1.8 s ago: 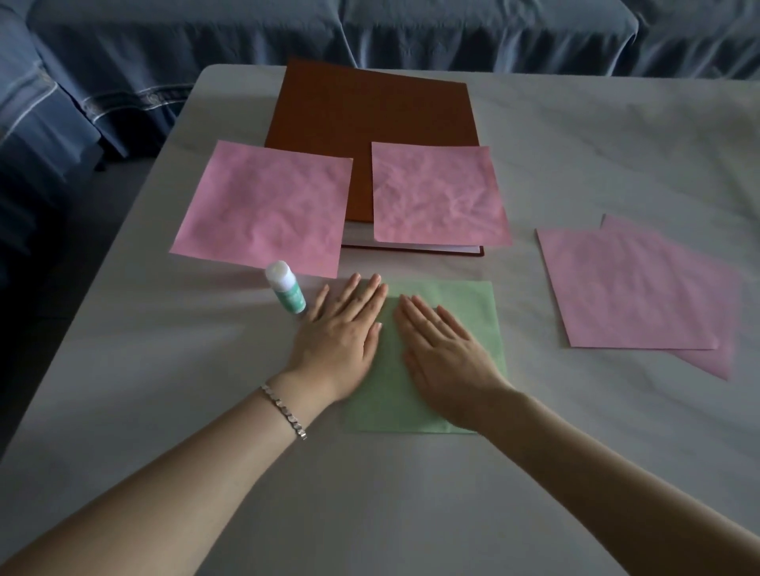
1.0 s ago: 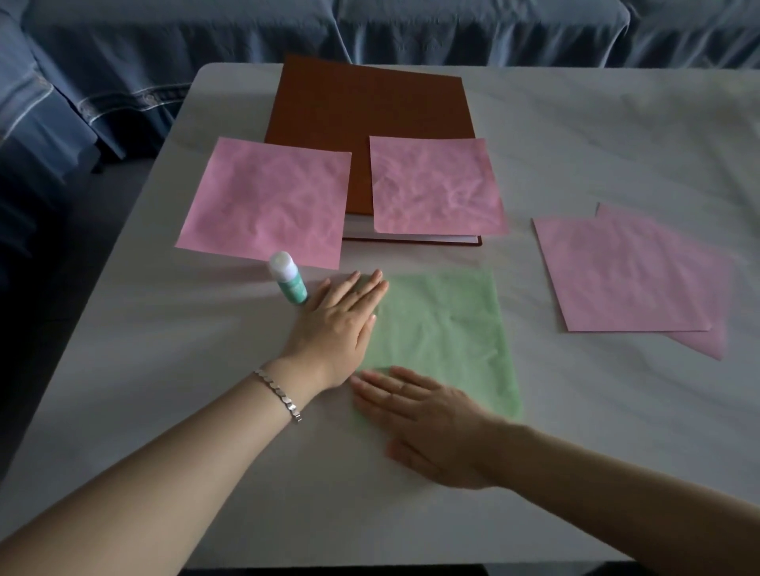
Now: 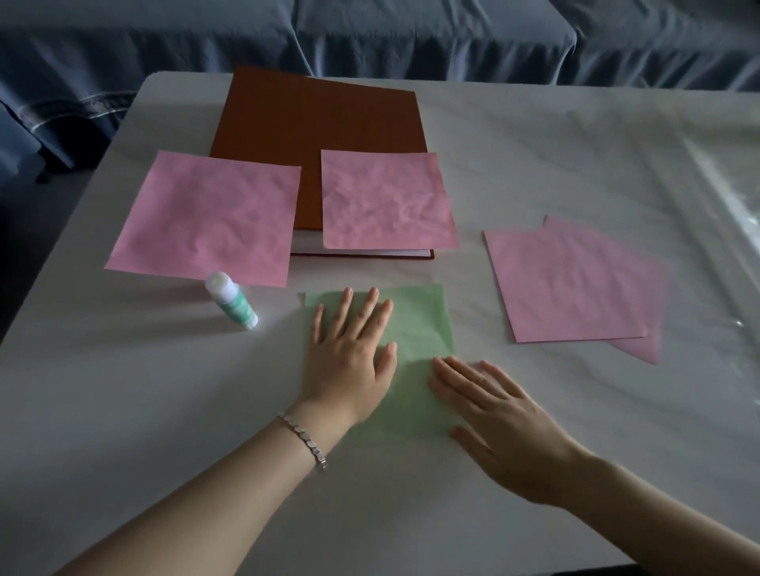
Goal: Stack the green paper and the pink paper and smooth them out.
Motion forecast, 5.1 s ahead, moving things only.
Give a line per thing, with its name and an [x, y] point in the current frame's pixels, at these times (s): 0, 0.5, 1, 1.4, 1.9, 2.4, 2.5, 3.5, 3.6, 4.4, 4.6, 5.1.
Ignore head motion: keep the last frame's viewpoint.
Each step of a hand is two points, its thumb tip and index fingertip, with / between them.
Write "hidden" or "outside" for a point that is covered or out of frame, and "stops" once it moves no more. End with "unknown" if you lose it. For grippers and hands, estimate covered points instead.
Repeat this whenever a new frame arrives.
green paper sheet: [385, 361] [409, 302] stops
wrinkled pink paper sheet: [385, 200] [385, 199] [401, 328] [382, 359] [420, 358] [424, 365] [424, 365] [397, 402] [397, 403] [330, 400] [314, 402] hidden
smooth pink paper sheet: [562, 285] [562, 285] [562, 285] [562, 285] [564, 286] [497, 274] [441, 304] [470, 323] [472, 325] [435, 363] [409, 378] [396, 382]
left hand: [390, 344]/[384, 310] [360, 330]/[371, 315] [340, 319]/[325, 282] [333, 372]/[324, 346] [375, 386]/[362, 338] [411, 300]/[399, 305] [420, 301]/[409, 308] [348, 323]/[334, 300] [357, 322]/[338, 300] [312, 369]/[297, 337] [304, 361]/[297, 333] [298, 359]/[301, 335]
right hand: [445, 415]/[430, 378] [443, 244]/[449, 249] [484, 380]/[479, 374] [477, 380]/[486, 388] [524, 340]/[541, 311] [529, 323]/[510, 300] [485, 355]/[464, 331] [513, 322]/[508, 324] [515, 324]/[511, 328] [481, 349]/[472, 353] [455, 357]/[447, 367] [443, 361]/[445, 377]

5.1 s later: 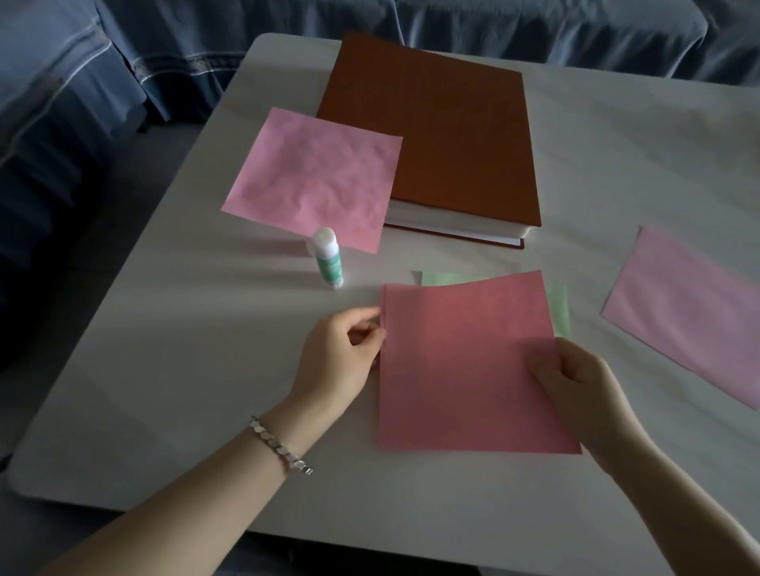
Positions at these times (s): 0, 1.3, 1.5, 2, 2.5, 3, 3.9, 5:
left hand: [377, 326]/[382, 304] [386, 340]/[397, 312] [387, 340]/[402, 314] [389, 339]/[413, 316] [391, 330]/[408, 319] [392, 329]/[410, 318] [390, 333]/[407, 322] [378, 329]/[382, 329]
right hand: [525, 354]/[523, 370] [521, 353]/[514, 364] [529, 342]/[527, 319] [530, 320]/[526, 303] [529, 322]/[521, 306] [527, 322]/[519, 306] [530, 321]/[513, 290] [520, 323]/[512, 287]

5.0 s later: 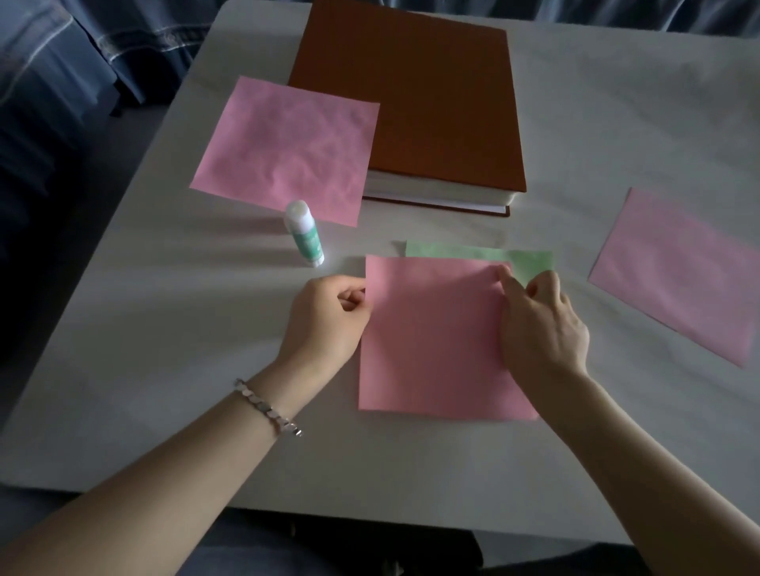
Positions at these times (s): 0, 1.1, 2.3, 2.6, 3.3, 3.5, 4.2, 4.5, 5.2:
left hand: [361, 306]/[366, 305] [446, 307]/[433, 267] [440, 298]/[438, 239] [460, 329]/[467, 286] [412, 296]/[402, 248] [402, 298]/[396, 263] [405, 303]/[396, 261] [404, 300]/[397, 261] [435, 181]/[447, 177]
right hand: [506, 292]/[497, 257] [509, 297]/[505, 257] [501, 304]/[504, 268] [503, 303]/[504, 263] [498, 303]/[505, 253] [422, 327]/[428, 287] [534, 351]/[546, 319] [513, 312]/[530, 286] [625, 221]/[604, 208]

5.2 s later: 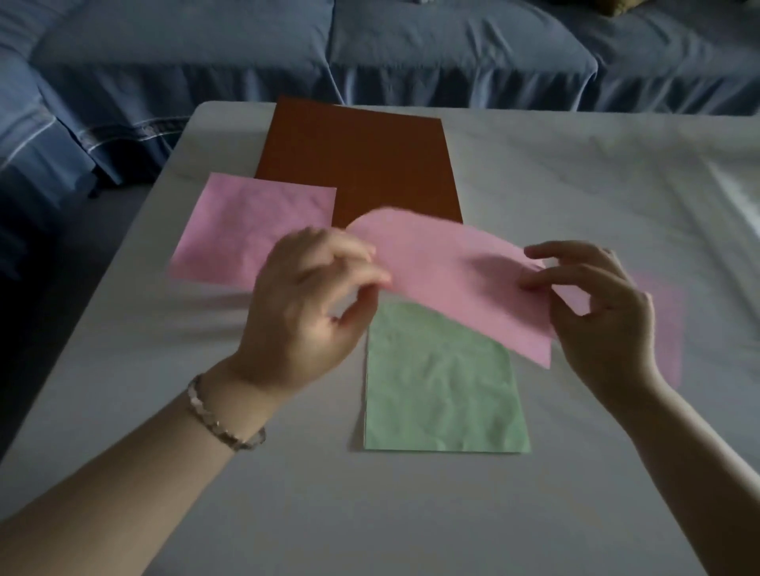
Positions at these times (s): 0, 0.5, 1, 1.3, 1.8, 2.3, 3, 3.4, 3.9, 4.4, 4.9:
green paper sheet: [442, 375] [442, 375] [427, 468] [411, 467] stops
wrinkled pink paper sheet: [457, 279] [430, 365] [413, 384] [414, 378] [418, 381] [420, 377] [415, 375] [414, 374] [422, 377] [423, 372] [345, 422]
left hand: [375, 267]/[382, 264] [396, 370]/[394, 336] [384, 365]/[372, 342] [383, 357]/[370, 331] [384, 365]/[372, 329] [427, 351]/[415, 319] [367, 343]/[355, 291] [366, 344]/[354, 292] [385, 335]/[369, 290] [397, 390]/[385, 349] [351, 383]/[348, 353]
right hand: [535, 285]/[516, 276] [478, 363]/[475, 333] [432, 359]/[429, 330] [398, 357]/[399, 332] [455, 339]/[459, 302] [457, 338]/[463, 307] [395, 379]/[402, 348] [428, 396]/[431, 360] [484, 392]/[489, 363] [484, 393]/[490, 364] [408, 330]/[398, 317]

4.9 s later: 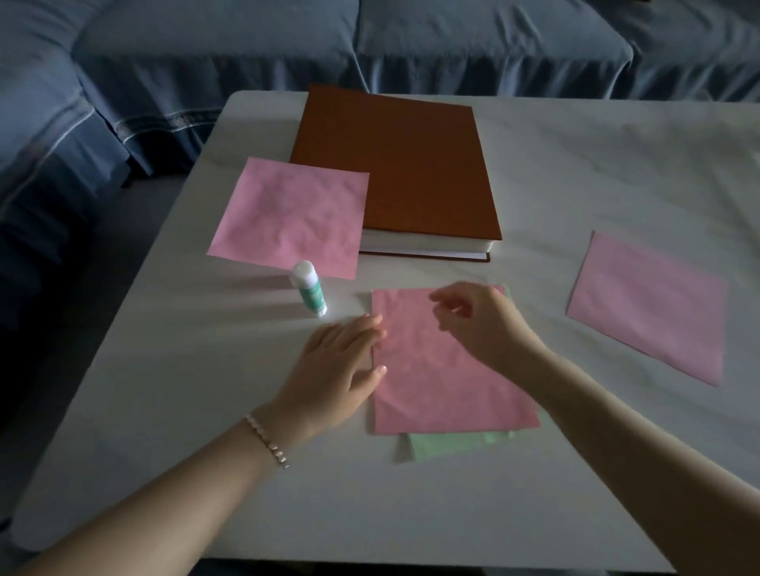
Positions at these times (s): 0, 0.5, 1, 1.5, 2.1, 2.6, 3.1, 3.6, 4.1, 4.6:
wrinkled pink paper sheet: [296, 215] [312, 208] [461, 326] [458, 361] [469, 364] [469, 364] [440, 364] [415, 363] [390, 301] hidden
smooth pink paper sheet: [652, 303] [652, 303] [652, 303] [654, 301] [599, 280] [476, 316] [483, 351] [520, 353] [473, 363] [465, 363]
left hand: [384, 364]/[380, 335] [372, 354]/[379, 337] [370, 290]/[386, 305] [391, 324]/[396, 314] [439, 300]/[440, 293] [414, 304]/[426, 266] [416, 312]/[424, 312] [382, 323]/[378, 302] [382, 333]/[391, 317] [398, 344]/[392, 318]
right hand: [443, 313]/[431, 301] [367, 229]/[367, 226] [539, 346]/[537, 344] [583, 337]/[596, 314] [625, 314]/[606, 297] [542, 362]/[522, 334] [530, 296]/[532, 295] [545, 329]/[550, 346] [503, 332]/[513, 349] [496, 336]/[504, 350]

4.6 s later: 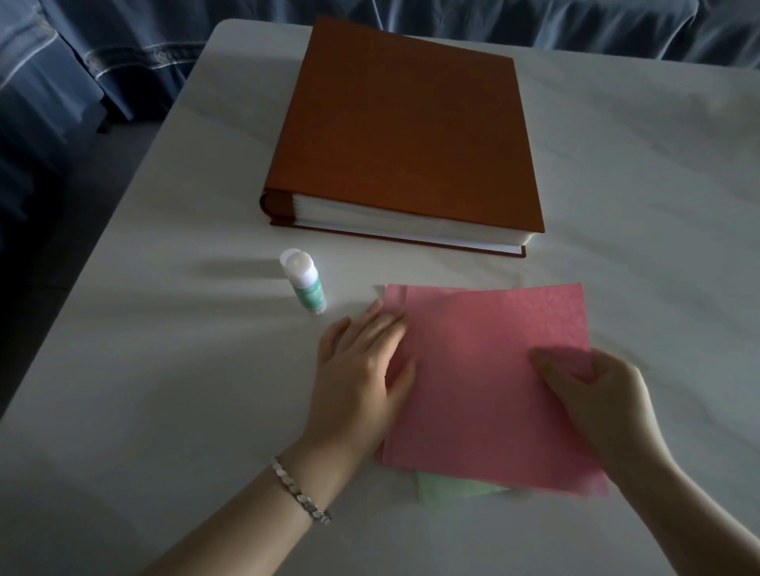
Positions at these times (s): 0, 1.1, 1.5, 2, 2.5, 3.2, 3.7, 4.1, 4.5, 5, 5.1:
smooth pink paper sheet: [493, 382] [505, 375] [511, 376] [508, 388] [510, 407] [515, 415] [518, 417] [514, 421] [517, 427] [517, 440] [525, 441]
left hand: [413, 351]/[405, 317] [432, 276]/[442, 286] [439, 280]/[462, 234] [425, 283]/[451, 264] [428, 293]/[441, 278] [435, 299]/[434, 264] [437, 306]/[448, 284] [427, 308]/[451, 293] [424, 311]/[447, 297] [445, 322]/[466, 312] [481, 329]/[490, 315]
right hand: [529, 349]/[539, 368] [548, 328]/[590, 286] [551, 290]/[545, 283] [566, 313]/[567, 317] [568, 327]/[578, 319] [575, 332]/[587, 318] [574, 330]/[587, 318] [575, 334]/[583, 315] [571, 340]/[577, 323] [565, 333]/[559, 318] [558, 324]/[557, 313]

